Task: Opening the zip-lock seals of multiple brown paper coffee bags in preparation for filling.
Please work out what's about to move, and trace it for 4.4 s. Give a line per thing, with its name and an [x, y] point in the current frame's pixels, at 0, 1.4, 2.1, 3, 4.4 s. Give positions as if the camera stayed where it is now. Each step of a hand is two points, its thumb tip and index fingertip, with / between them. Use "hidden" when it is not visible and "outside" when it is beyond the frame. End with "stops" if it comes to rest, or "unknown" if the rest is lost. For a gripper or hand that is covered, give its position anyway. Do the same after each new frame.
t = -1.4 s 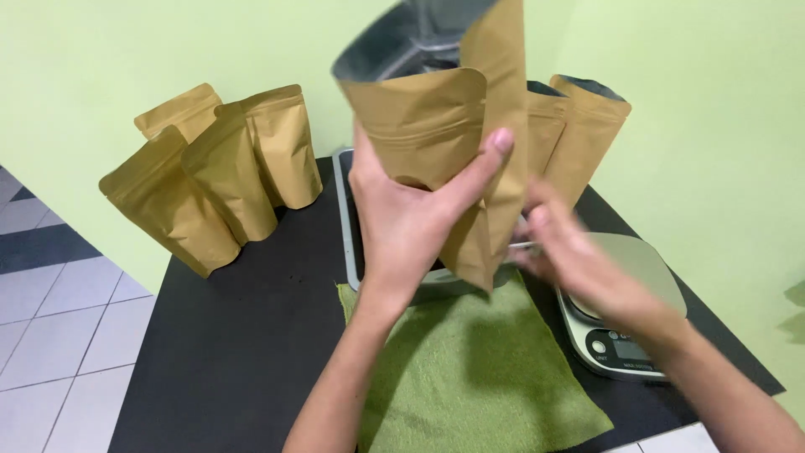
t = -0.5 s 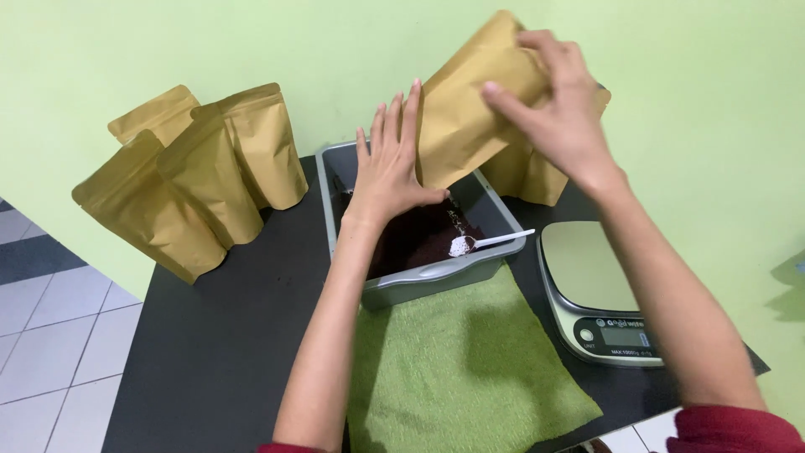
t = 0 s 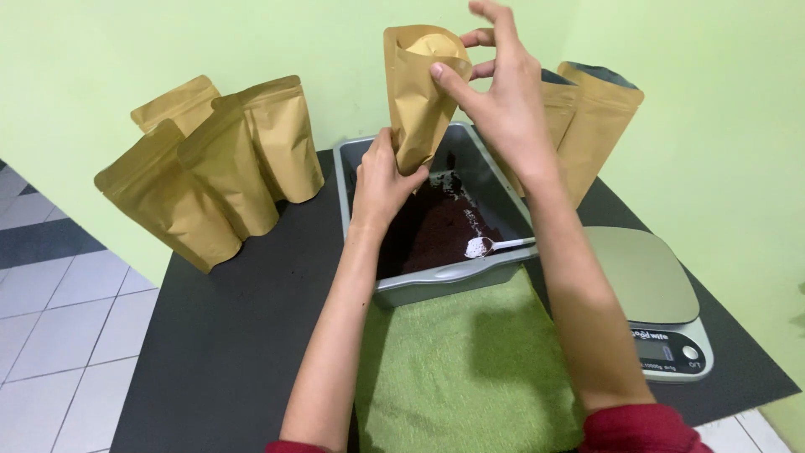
brown paper coffee bag: [421, 96] [476, 117] [476, 114] [473, 117] [466, 75]
left hand: [428, 166]/[403, 147] [401, 154]/[388, 121] [403, 152]/[391, 120] [403, 157]/[393, 124] [474, 171]/[395, 41]
right hand: [432, 68]/[470, 12] [458, 72]/[522, 33] [463, 67]/[523, 27] [462, 65]/[517, 31] [441, 111]/outside

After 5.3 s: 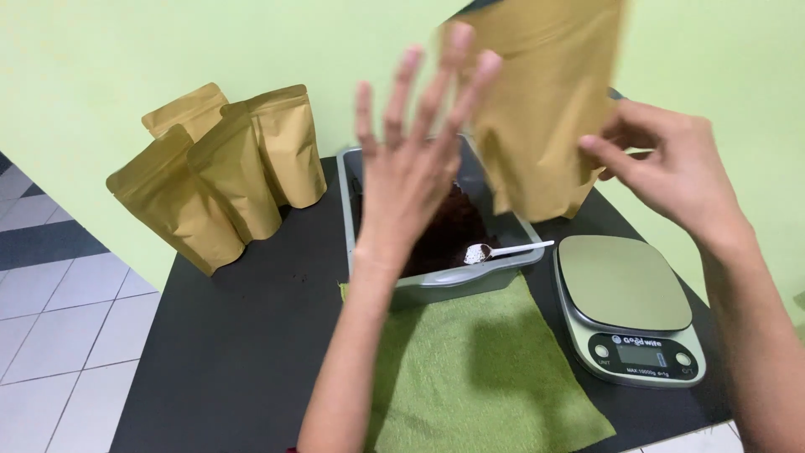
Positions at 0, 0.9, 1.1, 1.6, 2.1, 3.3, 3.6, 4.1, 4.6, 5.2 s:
brown paper coffee bag: [538, 94] [543, 164] stops
brown paper coffee bag: [175, 205] [186, 206] [153, 198] [408, 284] [506, 354] [522, 400] [532, 421] [526, 392] [509, 351] [494, 327]
left hand: [425, 115]/[473, 66] [143, 169]/[133, 189] [96, 171]/[103, 160] [368, 219]/[386, 205] [522, 313]/[477, 331] [538, 368]/[504, 361] [555, 382]/[496, 388] [527, 378]/[474, 369] [457, 318]/[431, 319] [488, 262]/[495, 283]
right hand: [578, 145]/[590, 161] [559, 215]/[568, 217] [590, 235]/[590, 240] [619, 307]/[603, 287] [554, 317]/[555, 274] [577, 386]/[564, 367] [585, 378]/[553, 379] [577, 375]/[551, 357] [543, 385]/[554, 383] [552, 300]/[553, 304]

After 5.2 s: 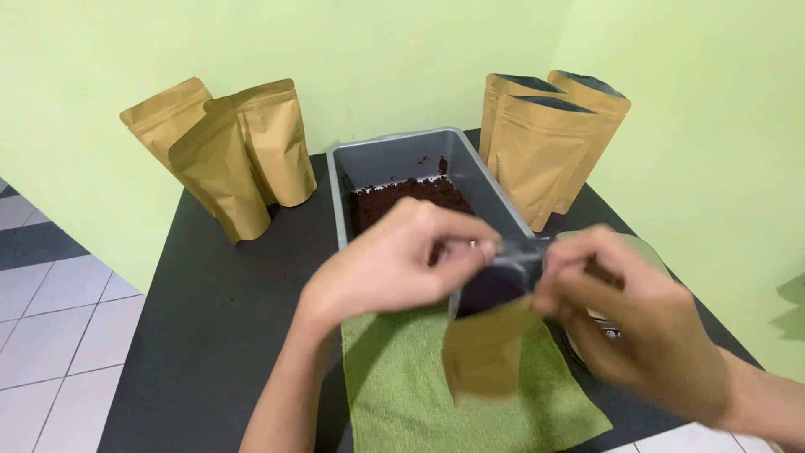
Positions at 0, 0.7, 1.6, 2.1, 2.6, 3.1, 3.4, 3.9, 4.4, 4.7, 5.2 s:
brown paper coffee bag: [491, 327] [548, 322] [534, 289] [523, 164] [526, 154] [490, 137] [448, 113] [422, 98] [431, 106] [460, 103] [474, 111]
left hand: [485, 262]/[493, 283] [496, 395]/[591, 246] [551, 339]/[574, 256] [567, 210]/[540, 161] [522, 197]/[401, 55] [461, 208]/[435, 123] [434, 186]/[414, 155] [427, 173]/[396, 142] [433, 184]/[408, 124] [441, 176]/[373, 106] [395, 168]/[393, 160]
right hand: [550, 300]/[551, 305] [624, 244]/[622, 272] [583, 269]/[574, 266] [587, 240]/[535, 209] [613, 159]/[602, 158] [497, 118]/[513, 67] [439, 91]/[468, 14] [436, 91]/[473, 15] [420, 133]/[448, 52] [426, 103]/[481, 41] [440, 97]/[512, 56]

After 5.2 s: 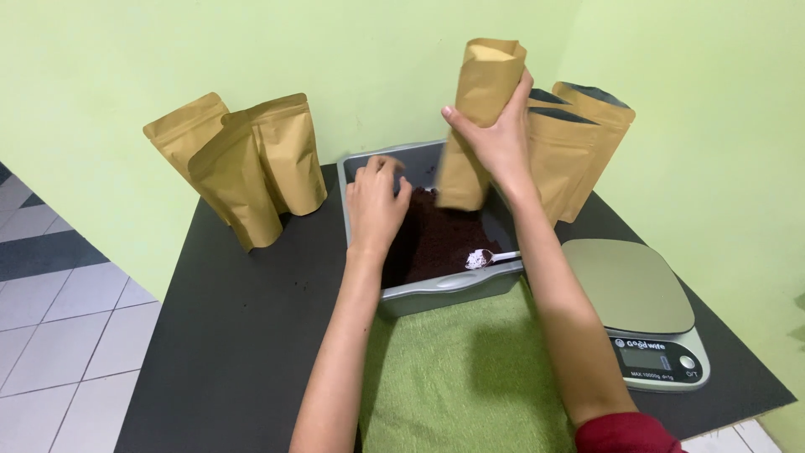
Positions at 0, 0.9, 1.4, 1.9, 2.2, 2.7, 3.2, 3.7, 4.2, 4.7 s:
brown paper coffee bag: [478, 123] [467, 125] [418, 137] [409, 137] [420, 151] [463, 134] [455, 107] [429, 141] [614, 167] [649, 149]
left hand: [401, 180]/[399, 171] [417, 169]/[402, 151] [441, 180]/[388, 123] [438, 169]/[374, 114] [433, 166]/[407, 138] [391, 143]/[379, 113] [455, 180]/[390, 95] [436, 165]/[441, 108] [421, 126]/[452, 99] [200, 167]/[117, 141]
right hand: [444, 110]/[515, 70] [438, 111]/[482, 77] [420, 134]/[478, 21] [418, 120]/[439, 27] [407, 156]/[444, 41] [432, 121]/[498, 51] [423, 132]/[494, 26] [521, 89]/[486, 126] [653, 223]/[656, 220] [649, 190]/[652, 194]

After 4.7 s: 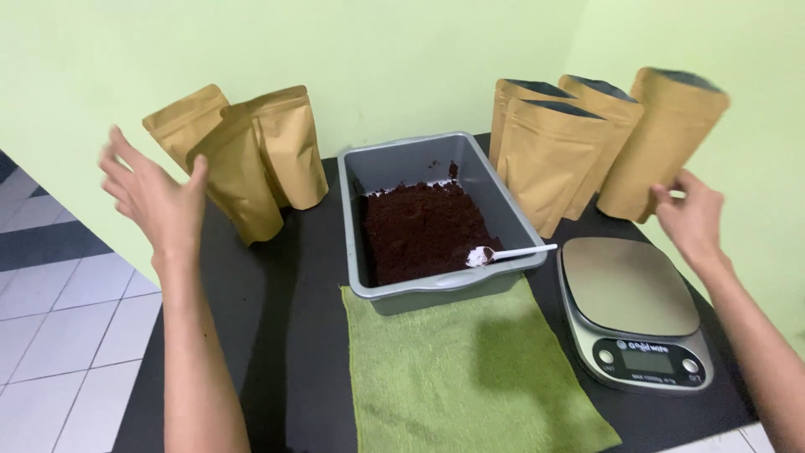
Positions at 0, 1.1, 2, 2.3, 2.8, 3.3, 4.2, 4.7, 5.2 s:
brown paper coffee bag: [657, 145] [619, 146] stops
brown paper coffee bag: [237, 176] [219, 184] [509, 342] [496, 353] [498, 354] [505, 352] [519, 396] [513, 397] [509, 389]
left hand: [201, 159]/[118, 132] [172, 157]/[180, 163] [492, 314]/[462, 332] [528, 317]/[502, 331] [529, 320]/[526, 336] [528, 323]/[496, 347] [523, 363]/[475, 361] [525, 358]/[480, 354] [525, 356]/[489, 336]
right hand: [658, 187]/[661, 191] [737, 231]/[715, 234] [573, 319]/[569, 271] [539, 318]/[536, 275] [540, 322]/[554, 293] [555, 318]/[555, 309] [568, 357]/[557, 343] [584, 346]/[556, 345] [576, 349]/[558, 341]

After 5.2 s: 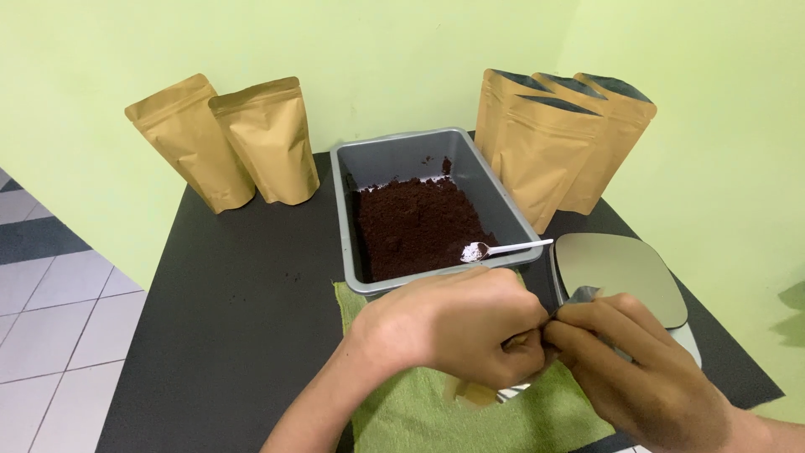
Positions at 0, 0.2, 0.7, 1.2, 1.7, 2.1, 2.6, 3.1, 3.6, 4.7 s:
brown paper coffee bag: [506, 384] [506, 356] [506, 335] [525, 286] [517, 228] [530, 119] [522, 150] [456, 100] [427, 90] [462, 107]
left hand: [523, 351]/[487, 331] [501, 328]/[466, 323] [480, 270]/[453, 289] [481, 362]/[555, 190] [547, 236]/[531, 188] [573, 128]/[520, 91] [479, 212]/[428, 83] [445, 165]/[419, 131] [434, 151]/[406, 138] [428, 169]/[375, 81]
right hand: [574, 343]/[555, 335] [571, 358]/[544, 350] [543, 350]/[550, 349] [596, 255]/[588, 247] [634, 170]/[622, 116] [559, 180]/[492, 190] [582, 113]/[577, 113] [438, 99]/[477, 30] [408, 82]/[445, 21] [441, 94]/[495, 16]

